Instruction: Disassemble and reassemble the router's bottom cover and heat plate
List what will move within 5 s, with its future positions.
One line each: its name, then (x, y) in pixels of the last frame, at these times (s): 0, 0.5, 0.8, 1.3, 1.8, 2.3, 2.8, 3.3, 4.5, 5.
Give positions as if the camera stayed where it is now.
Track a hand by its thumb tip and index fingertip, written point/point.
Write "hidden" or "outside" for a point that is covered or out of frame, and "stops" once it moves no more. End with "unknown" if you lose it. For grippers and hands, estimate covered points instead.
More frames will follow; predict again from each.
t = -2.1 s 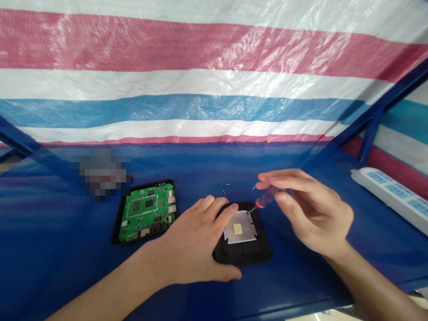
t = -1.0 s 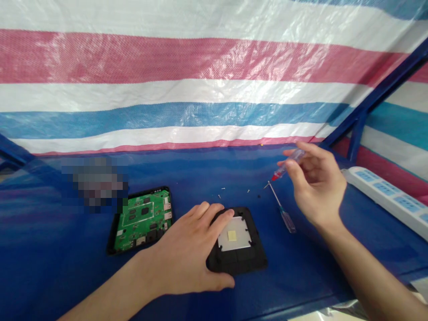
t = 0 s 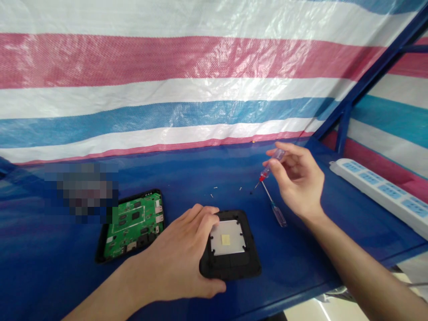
clear-handled screwdriver with red collar: (267, 170) (249, 198) (247, 201) (244, 202) (245, 203) (246, 200) (247, 202) (248, 202) (279, 207) (271, 211)
tiny black screw: (251, 193) (247, 234) (246, 238) (245, 240) (244, 241) (240, 238) (239, 242) (242, 242) (247, 234) (245, 239)
left hand: (215, 282)/(219, 233) (217, 279)/(220, 232) (216, 280)/(220, 229) (216, 280)/(222, 239) (216, 281)/(222, 242) (216, 285)/(222, 239) (216, 286)/(222, 232) (227, 269)/(231, 249) (245, 266)/(235, 248) (250, 278)/(242, 253)
right hand: (270, 160)/(276, 144) (247, 185)/(245, 172) (244, 187)/(242, 174) (243, 189)/(239, 176) (242, 189)/(239, 176) (246, 187)/(246, 173) (250, 187)/(246, 172) (251, 188)/(247, 172) (283, 203)/(295, 187) (273, 203)/(283, 193)

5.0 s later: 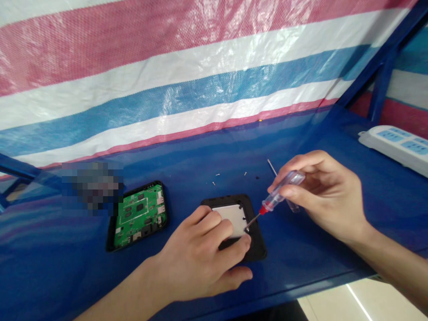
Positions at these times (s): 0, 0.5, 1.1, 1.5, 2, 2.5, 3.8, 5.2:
clear-handled screwdriver with red collar: (274, 197) (273, 198) (273, 197) (275, 196) (276, 197) (276, 197) (273, 205) (239, 218)
tiny black screw: (247, 228) (246, 228) (244, 227) (245, 226) (247, 228) (247, 229) (243, 230) (225, 227)
left hand: (253, 267)/(246, 241) (253, 264)/(250, 239) (256, 265)/(249, 239) (253, 259)/(246, 238) (248, 252)/(242, 232) (249, 250)/(246, 232) (230, 233)/(228, 227) (224, 257)/(218, 196)
right hand: (276, 189)/(289, 175) (274, 189)/(288, 174) (273, 188)/(288, 175) (275, 188)/(290, 175) (274, 186)/(291, 175) (275, 187)/(291, 175) (278, 208)/(288, 184) (248, 230)/(242, 212)

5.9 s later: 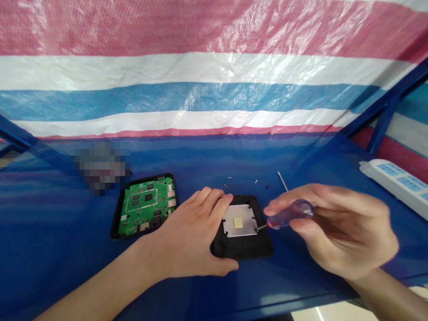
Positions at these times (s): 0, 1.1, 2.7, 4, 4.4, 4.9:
clear-handled screwdriver with red collar: (281, 218) (281, 220) (281, 222) (278, 219) (277, 225) (279, 227)
right hand: (287, 216)/(311, 186) (296, 218)/(287, 197) (305, 231)/(294, 211) (292, 219)/(289, 199) (286, 233)/(294, 209) (294, 235)/(287, 214)

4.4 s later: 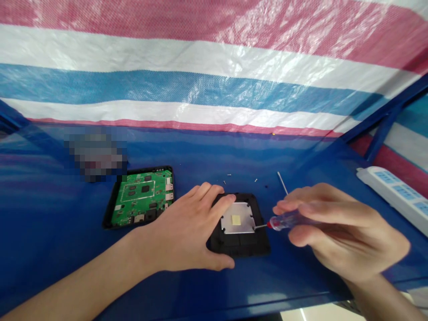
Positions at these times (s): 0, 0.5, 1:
right hand: (289, 231)/(302, 205) (298, 234)/(294, 211) (285, 226)/(288, 210)

